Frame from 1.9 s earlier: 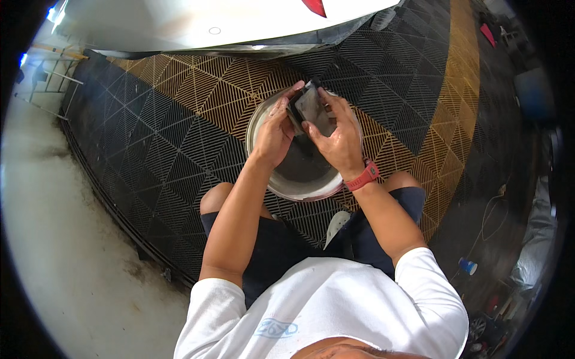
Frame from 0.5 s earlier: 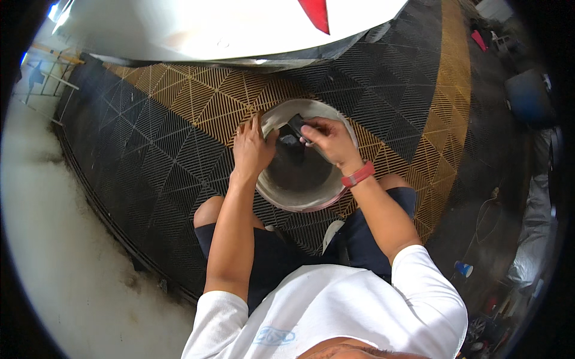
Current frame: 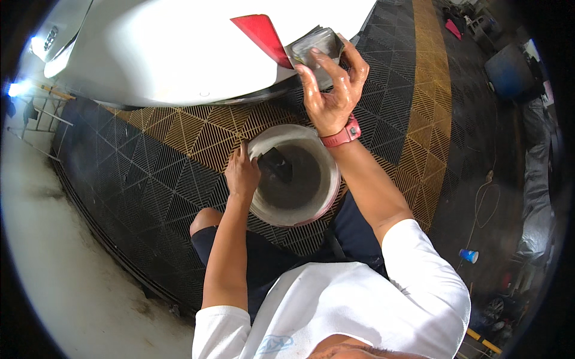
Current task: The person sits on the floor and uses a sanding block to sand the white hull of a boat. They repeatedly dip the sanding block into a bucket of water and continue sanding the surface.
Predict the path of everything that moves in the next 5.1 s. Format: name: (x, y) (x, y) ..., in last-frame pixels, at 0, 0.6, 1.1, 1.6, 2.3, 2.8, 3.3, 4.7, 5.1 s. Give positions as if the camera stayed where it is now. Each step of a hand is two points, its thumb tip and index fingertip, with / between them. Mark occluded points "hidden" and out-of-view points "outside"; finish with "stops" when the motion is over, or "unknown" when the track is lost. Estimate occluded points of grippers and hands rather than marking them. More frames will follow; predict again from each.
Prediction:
sanding block wrapped in gray sandpaper: (314, 49) (310, 62) (311, 65) (310, 40) (287, 134) (279, 169) (315, 146) (327, 126) (312, 138)
left hand: (254, 159)/(243, 141) (254, 161)/(243, 141) (254, 160)/(244, 142) (254, 161)/(241, 142) (250, 162)/(243, 143) (258, 152)/(252, 135) (297, 191)/(295, 191) (314, 134)/(304, 109) (311, 148)/(294, 123)
right hand: (297, 66)/(311, 53) (289, 73)/(299, 61) (295, 74)/(302, 66) (291, 57)/(302, 43) (283, 173)/(278, 165) (284, 174)/(280, 163) (317, 146)/(313, 142) (336, 111)/(324, 115) (323, 120)/(302, 130)

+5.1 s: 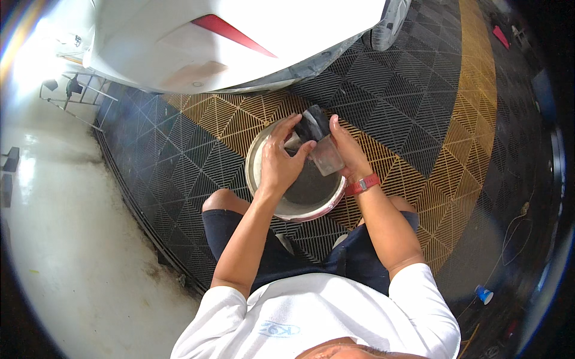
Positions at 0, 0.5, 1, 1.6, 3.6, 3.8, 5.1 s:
sanding block wrapped in gray sandpaper: (317, 133) (303, 139) (301, 38) (299, 34) (305, 25) (309, 25) hidden
left hand: (314, 143)/(299, 116) (263, 148)/(250, 127) (267, 148)/(260, 134) (268, 147)/(260, 135) (267, 151)/(257, 137) (266, 150)/(258, 135) (268, 147)/(261, 134)
right hand: (331, 114)/(310, 123) (295, 147)/(302, 131) (292, 60)/(294, 41) (289, 52)/(285, 35) (297, 51)/(306, 30) (299, 46)/(312, 26) (316, 162)/(316, 167)

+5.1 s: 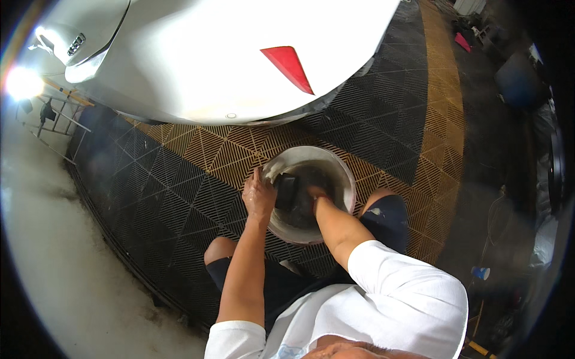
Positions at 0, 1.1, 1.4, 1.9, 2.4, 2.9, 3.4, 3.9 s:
sanding block wrapped in gray sandpaper: hidden (320, 178) (332, 174) (327, 81) (332, 74) (335, 81) (330, 83) (325, 78)
left hand: (267, 180)/(258, 168) (296, 77)/(318, 41) (306, 153)/(318, 124) (285, 189)/(273, 170) (284, 190)/(273, 177) stops
right hand: (302, 188)/(303, 192) (318, 179)/(317, 170) (330, 172)/(331, 161) (314, 96)/(328, 78) (319, 86)/(329, 72) (324, 92)/(335, 77) (318, 92)/(329, 76) (312, 91)/(323, 75)

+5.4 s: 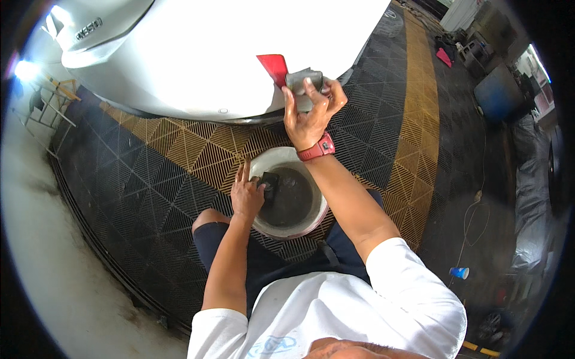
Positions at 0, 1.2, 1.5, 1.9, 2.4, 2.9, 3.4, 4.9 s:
sanding block wrapped in gray sandpaper: (305, 83) (304, 85) (310, 73) (308, 70) (311, 178) (318, 175) (314, 174) (315, 88)
left hand: (263, 188)/(257, 180) (262, 187)/(257, 179) (261, 186)/(255, 180) (261, 187)/(254, 180) (286, 214)/(282, 207) (288, 195)/(290, 193) (275, 95)/(305, 66) (267, 186)/(259, 177)
right hand: (287, 93)/(303, 84) (288, 92)/(302, 84) (295, 84)/(308, 71) (292, 83)/(305, 68) (305, 179)/(314, 166) (311, 177)/(320, 165) (307, 178)/(316, 166) (306, 100)/(313, 90)

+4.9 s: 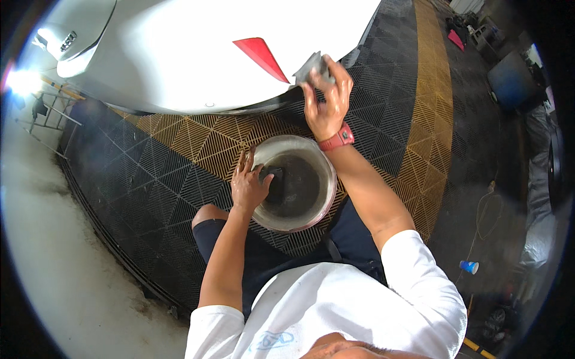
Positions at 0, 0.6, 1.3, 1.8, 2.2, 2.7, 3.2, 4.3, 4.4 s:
sanding block wrapped in gray sandpaper: (312, 71) (312, 74) (305, 96) (291, 145) (284, 171) (264, 176) (247, 173) (279, 181) (285, 182)
left hand: (270, 176)/(262, 167) (270, 176)/(262, 166) (271, 175)/(264, 167) (268, 175)/(265, 169) (261, 179)/(262, 166) (239, 212)/(228, 193) (238, 207)/(229, 187) (256, 177)/(261, 177) (246, 157)/(254, 150)
right hand: (303, 84)/(309, 73) (301, 83)/(309, 73) (295, 107)/(305, 94) (297, 182)/(299, 174) (283, 174)/(284, 165) (261, 186)/(260, 167) (247, 186)/(245, 171) (267, 185)/(280, 174) (271, 183)/(283, 176)

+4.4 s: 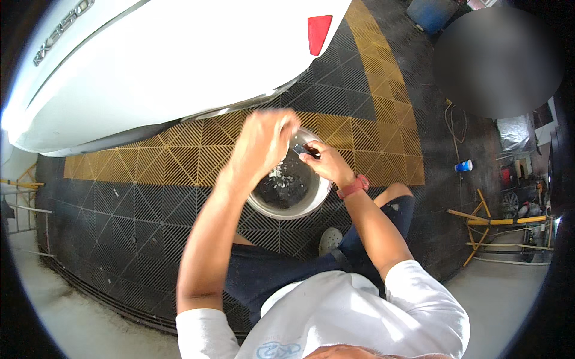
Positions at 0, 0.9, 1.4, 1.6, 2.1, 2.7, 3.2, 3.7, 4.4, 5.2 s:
sanding block wrapped in gray sandpaper: (309, 151) (299, 146) (270, 163) (269, 159) (267, 142) (202, 91) (226, 78) (256, 59) (205, 87) (270, 47)
left hand: (294, 125)/(293, 119) (304, 150)/(289, 130) (283, 161)/(269, 160) (283, 182)/(270, 172) (271, 159)/(277, 134) (198, 102)/(232, 85) (225, 88)/(255, 75) (237, 76)/(274, 62) (208, 87)/(246, 73) (244, 70)/(280, 57)
right hand: (300, 157)/(304, 148) (293, 152)/(296, 145) (302, 135)/(306, 122) (288, 159)/(295, 135) (290, 139)/(298, 129) stops

